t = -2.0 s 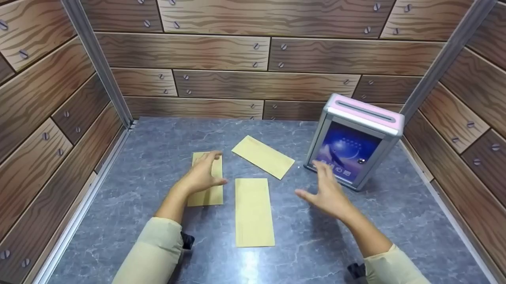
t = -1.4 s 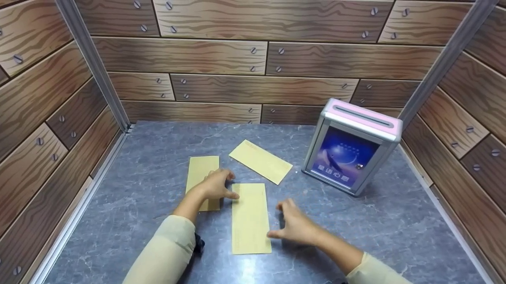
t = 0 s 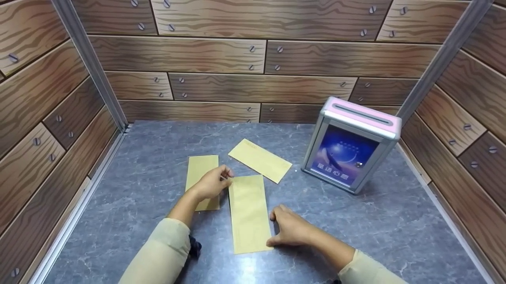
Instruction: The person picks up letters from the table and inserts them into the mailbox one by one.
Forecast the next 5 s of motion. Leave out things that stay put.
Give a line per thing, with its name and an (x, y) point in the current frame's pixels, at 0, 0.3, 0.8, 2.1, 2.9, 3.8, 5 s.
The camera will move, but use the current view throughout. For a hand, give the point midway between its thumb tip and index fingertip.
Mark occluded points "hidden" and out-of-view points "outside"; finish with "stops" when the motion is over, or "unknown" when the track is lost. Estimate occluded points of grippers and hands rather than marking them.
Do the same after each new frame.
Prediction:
tan paper envelope: (250, 213) (251, 209) (255, 202) (284, 175) (296, 164) (326, 141) (373, 94)
left hand: (240, 182) (240, 179) (244, 170) (271, 161) (283, 159) (310, 136) (348, 94)
right hand: (276, 234) (278, 231) (281, 225) (305, 181) (318, 171) (349, 153) (396, 110)

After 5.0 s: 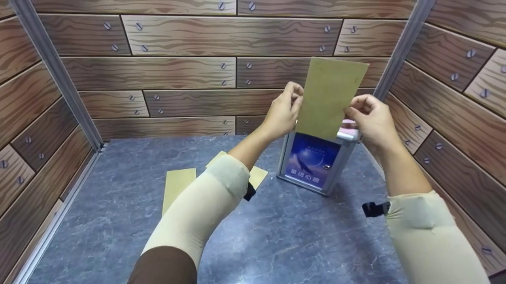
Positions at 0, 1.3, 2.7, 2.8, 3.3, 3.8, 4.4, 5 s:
tan paper envelope: (328, 100) (326, 111) (325, 118) (324, 118) hidden hidden hidden hidden
left hand: (308, 101) (311, 105) (313, 116) (313, 118) (309, 119) (273, 112) (225, 144) (220, 162)
right hand: (350, 114) (347, 120) (348, 123) (347, 124) (344, 125) (313, 121) (273, 149) (264, 170)

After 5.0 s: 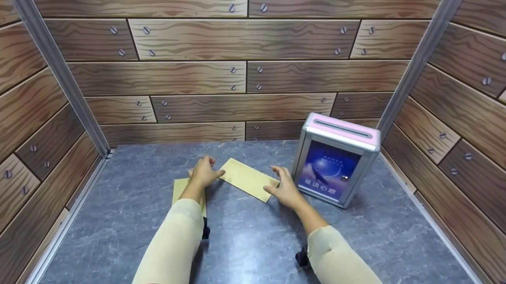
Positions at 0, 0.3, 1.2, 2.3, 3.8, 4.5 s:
tan paper envelope: (249, 180) (246, 173) (248, 169) (255, 178) (243, 206) (244, 249)
left hand: (229, 170) (228, 175) (230, 180) (227, 170) (228, 158) (240, 154)
right hand: (275, 180) (272, 186) (277, 188) (278, 187) (276, 194) (279, 205)

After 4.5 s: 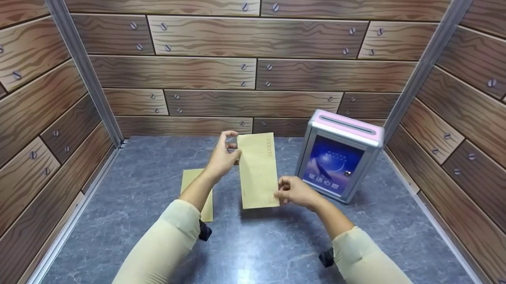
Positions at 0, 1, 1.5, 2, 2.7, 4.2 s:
tan paper envelope: (259, 171) (278, 175) (286, 168) (295, 162) (317, 145) (350, 111)
left hand: (247, 146) (268, 146) (275, 150) (282, 148) (303, 131) (334, 91)
right hand: (283, 197) (304, 163) (312, 156) (321, 150) (346, 137) (388, 105)

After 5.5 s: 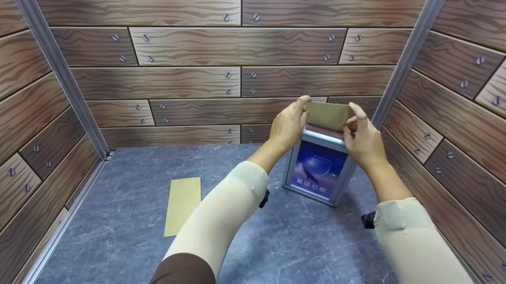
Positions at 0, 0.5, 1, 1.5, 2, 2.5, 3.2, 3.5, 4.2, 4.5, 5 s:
left hand: (314, 111) (316, 119) (318, 128) (294, 131) (243, 158) (202, 180) (187, 188) (186, 189) (187, 193) (187, 193) (182, 188)
right hand: (353, 122) (352, 127) (351, 134) (335, 132) (288, 155) (252, 195) (220, 211) (211, 219) stops

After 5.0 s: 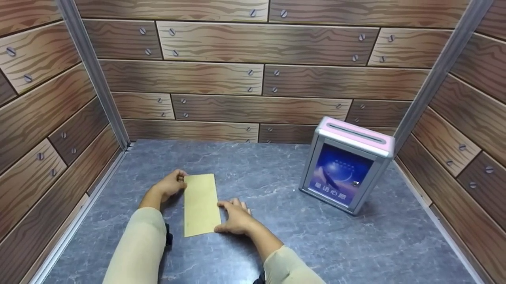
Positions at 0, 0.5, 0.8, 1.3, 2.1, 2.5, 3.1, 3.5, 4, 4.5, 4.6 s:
tan paper envelope: (202, 204) (203, 202) (206, 197) (211, 190) (233, 187) (247, 194) (268, 195) (281, 189) (293, 185) (312, 175) (318, 170)
left hand: (198, 184) (198, 178) (200, 170) (207, 161) (227, 154) (241, 158) (260, 159) (270, 162) (282, 159) (299, 153) (304, 150)
right hand: (225, 219) (228, 218) (231, 223) (234, 215) (257, 210) (268, 194) (293, 170) (308, 166) (321, 164) (340, 159) (346, 156)

